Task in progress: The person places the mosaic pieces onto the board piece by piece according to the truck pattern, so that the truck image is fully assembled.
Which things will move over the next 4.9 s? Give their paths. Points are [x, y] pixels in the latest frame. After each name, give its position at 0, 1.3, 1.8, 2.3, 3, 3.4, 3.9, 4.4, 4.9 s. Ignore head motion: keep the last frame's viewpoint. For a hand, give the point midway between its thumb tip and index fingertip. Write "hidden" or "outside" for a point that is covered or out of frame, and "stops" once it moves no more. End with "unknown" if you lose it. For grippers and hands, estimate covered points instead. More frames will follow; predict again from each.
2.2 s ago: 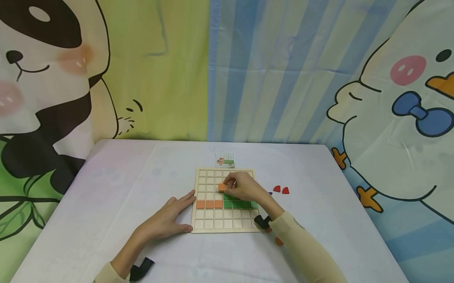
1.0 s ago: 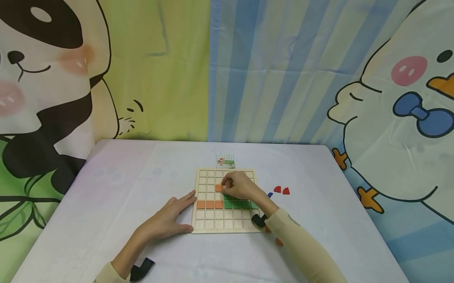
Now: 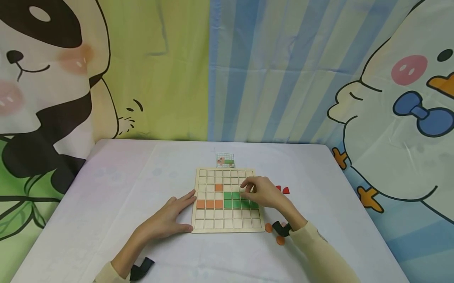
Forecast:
orange square tile: hidden [285, 228] [285, 228] [285, 227] [284, 226] [284, 225] [278, 218] [267, 209] [251, 201]
right hand: [240, 194] [282, 225] [286, 230] [285, 228] [285, 229] [284, 229] [279, 222] [268, 213] [253, 206]

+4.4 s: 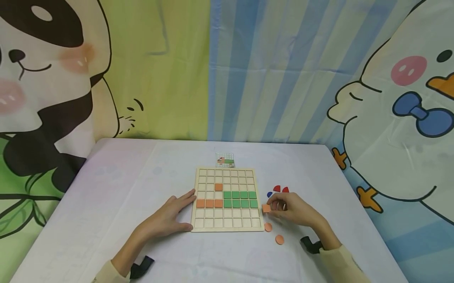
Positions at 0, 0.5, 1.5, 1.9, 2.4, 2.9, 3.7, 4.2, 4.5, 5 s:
orange square tile: [267, 208] [251, 201] [228, 195] [226, 194] [222, 193] [219, 195] stops
right hand: [268, 213] [252, 205] [228, 199] [227, 198] [222, 197] [219, 197] [219, 197] [223, 194] [236, 190] [263, 190]

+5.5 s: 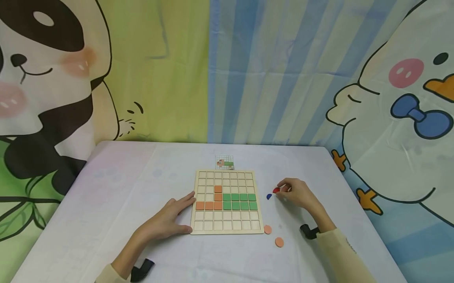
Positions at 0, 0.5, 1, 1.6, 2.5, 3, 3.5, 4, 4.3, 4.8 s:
red quarter-circle tile: [276, 190] [277, 190] [277, 190] [274, 189] [253, 189] [240, 187] [232, 188] [223, 188] [219, 188] [212, 189]
right hand: [276, 193] [278, 193] [278, 193] [275, 192] [255, 191] [242, 191] [232, 191] [223, 191] [218, 191] [211, 191]

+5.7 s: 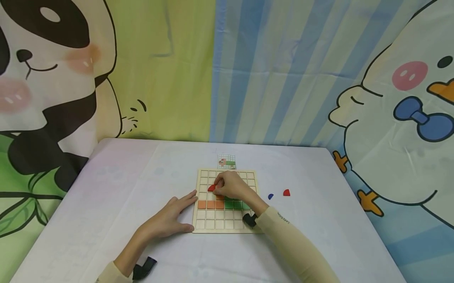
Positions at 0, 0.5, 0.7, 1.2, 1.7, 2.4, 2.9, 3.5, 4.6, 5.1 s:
red quarter-circle tile: [287, 193] [287, 193] [287, 193] [287, 193] [287, 193] [287, 193] [287, 193] [287, 193] [270, 189] [260, 190]
right hand: [211, 190] [219, 187] [228, 186] [261, 185] [284, 188] [288, 195] [288, 195] [288, 194] [271, 191] [261, 193]

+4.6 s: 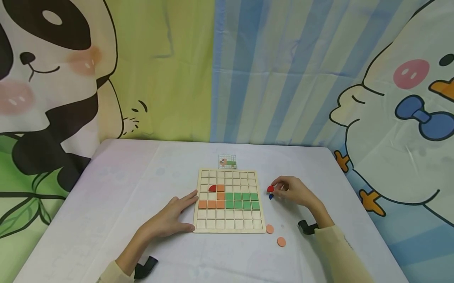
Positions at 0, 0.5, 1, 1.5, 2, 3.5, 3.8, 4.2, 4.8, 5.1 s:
red quarter-circle tile: [270, 189] [260, 189] [254, 190] [247, 191] [240, 192] [215, 192] [209, 195] [205, 196] stops
right hand: [272, 191] [262, 193] [255, 193] [248, 194] [240, 195] [215, 194] [209, 197] [205, 197] stops

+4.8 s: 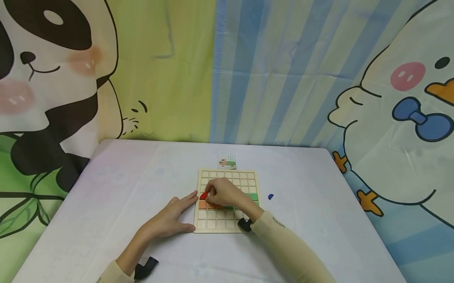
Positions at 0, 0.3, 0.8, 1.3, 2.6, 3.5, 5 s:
blue semicircle tile: [270, 197] [270, 197] [270, 197] hidden [271, 197] [270, 199] [258, 193]
right hand: [203, 198] [203, 198] [218, 193] [244, 191] [272, 199] [270, 202] [258, 197]

